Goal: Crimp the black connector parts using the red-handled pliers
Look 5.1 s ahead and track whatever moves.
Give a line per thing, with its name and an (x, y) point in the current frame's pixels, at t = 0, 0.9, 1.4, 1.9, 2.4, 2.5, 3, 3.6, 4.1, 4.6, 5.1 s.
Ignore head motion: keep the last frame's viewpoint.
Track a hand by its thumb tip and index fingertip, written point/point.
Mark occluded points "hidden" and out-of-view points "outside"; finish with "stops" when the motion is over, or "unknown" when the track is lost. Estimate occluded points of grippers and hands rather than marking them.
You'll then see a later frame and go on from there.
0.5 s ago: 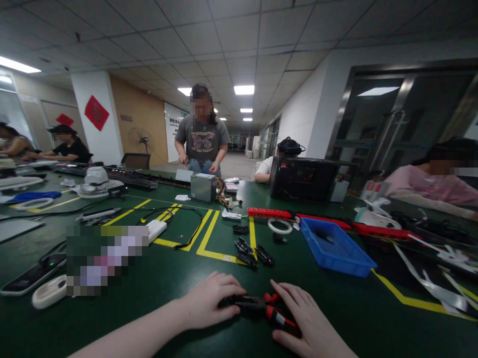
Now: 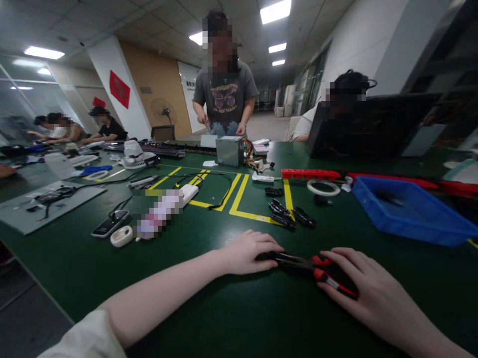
red-handled pliers: (318, 270) (319, 271) (317, 275) (320, 277) (319, 274) (320, 273) (337, 260) (328, 255) (333, 253) (330, 259) (337, 264)
black connector part: (273, 258) (270, 257) (270, 259) (269, 259) (272, 262) (272, 261) (278, 261) (279, 263) (286, 262) (281, 270) (278, 265)
left hand: (277, 266)/(285, 253) (274, 267)/(278, 253) (275, 270)/(281, 256) (276, 271)/(279, 261) (275, 269)/(280, 261) (271, 263)/(281, 260) (283, 270)/(284, 245) (277, 273)/(287, 245) (287, 275)/(288, 249) (281, 283)/(288, 253) (280, 275)/(290, 262)
right hand: (324, 281)/(321, 254) (324, 280)/(320, 255) (322, 287)/(318, 260) (324, 286)/(321, 260) (324, 282)/(322, 256) (325, 282)/(322, 256) (339, 265)/(346, 249) (331, 264)/(335, 239) (334, 265)/(342, 248) (332, 270)/(334, 247) (340, 272)/(338, 247)

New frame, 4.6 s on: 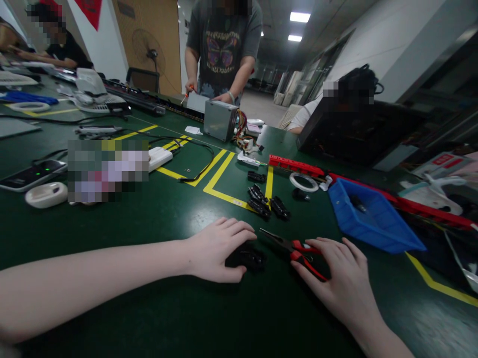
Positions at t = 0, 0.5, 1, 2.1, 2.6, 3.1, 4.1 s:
red-handled pliers: (297, 252) (304, 258) (294, 265) (294, 270) (292, 270) (291, 271) (293, 274)
left hand: (244, 272)/(259, 241) (245, 263)/(259, 252) (240, 262)/(252, 254) (245, 270)/(251, 259) (247, 270)/(257, 251) (249, 278)/(254, 255) (252, 279)/(255, 256)
right hand: (296, 261)/(304, 241) (304, 266)/(310, 243) (296, 274)/(301, 248) (293, 278)/(299, 254) (302, 273)/(299, 252) (298, 273)/(300, 249) (299, 279)/(296, 256)

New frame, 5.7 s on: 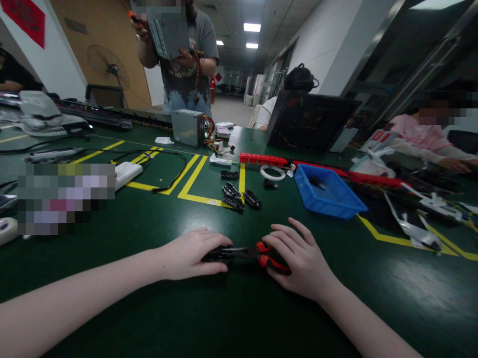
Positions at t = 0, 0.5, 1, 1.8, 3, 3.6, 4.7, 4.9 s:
right hand: (268, 258)/(262, 241) (270, 259)/(262, 236) (271, 259)/(262, 237) (276, 265)/(260, 239) (269, 263)/(260, 240) stops

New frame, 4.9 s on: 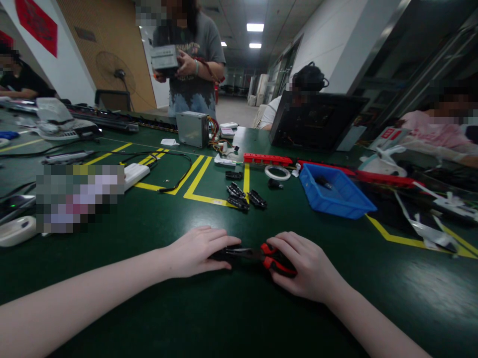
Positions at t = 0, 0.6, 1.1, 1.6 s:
right hand: (274, 265)/(267, 244) (274, 255)/(266, 236) (274, 256)/(264, 235) (274, 260)/(264, 240)

